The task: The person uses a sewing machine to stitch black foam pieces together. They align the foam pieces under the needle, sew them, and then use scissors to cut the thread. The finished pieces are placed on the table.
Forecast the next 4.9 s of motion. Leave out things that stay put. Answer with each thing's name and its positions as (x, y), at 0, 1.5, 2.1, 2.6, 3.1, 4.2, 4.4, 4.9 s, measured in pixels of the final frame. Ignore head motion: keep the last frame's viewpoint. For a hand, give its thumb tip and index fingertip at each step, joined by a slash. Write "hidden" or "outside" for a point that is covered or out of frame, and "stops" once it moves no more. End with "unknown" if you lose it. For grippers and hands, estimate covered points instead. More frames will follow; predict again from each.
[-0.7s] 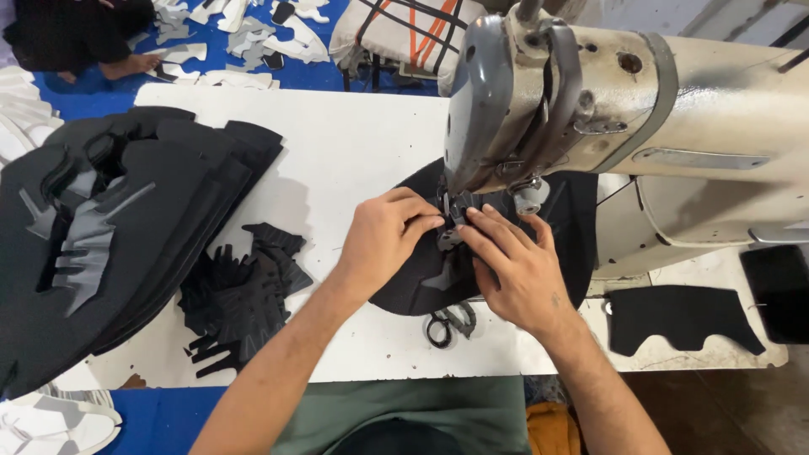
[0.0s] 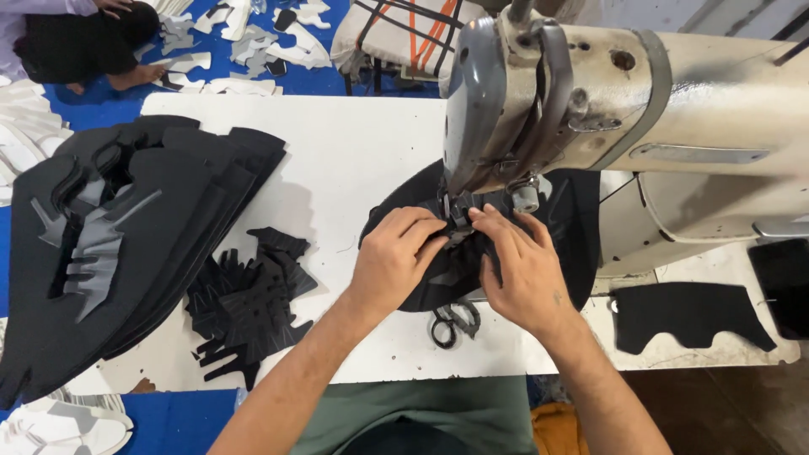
left hand: (441, 238)/(438, 225) (431, 209)/(418, 187) (416, 245)/(416, 230) (441, 236)/(440, 219) (435, 239)/(436, 235) (437, 230)/(431, 221) (434, 219)/(427, 208) (432, 208)/(436, 187)
right hand: (492, 256)/(479, 221) (492, 265)/(447, 226) (507, 251)/(446, 228) (492, 249)/(474, 212) (491, 259)/(454, 226) (529, 249)/(467, 232) (514, 256)/(457, 236) (493, 279)/(445, 231)

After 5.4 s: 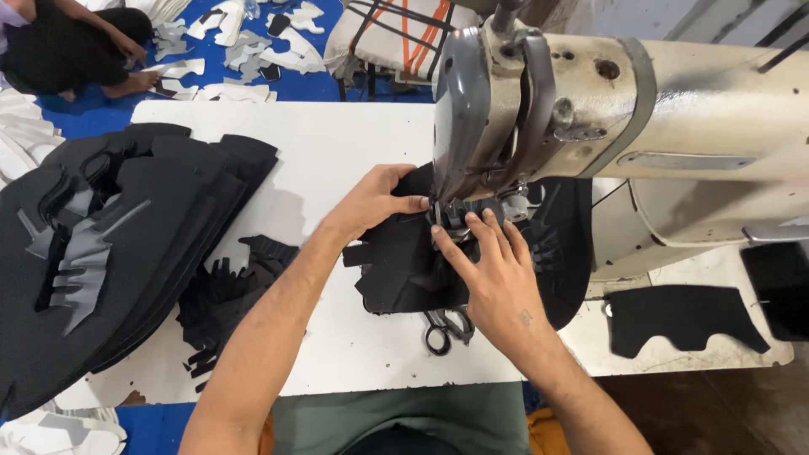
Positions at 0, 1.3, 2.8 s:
left hand: (429, 206)/(435, 185) (424, 213)/(424, 208) (441, 239)/(447, 246)
right hand: (484, 272)/(439, 227) (501, 276)/(519, 227) (508, 223)/(513, 199)

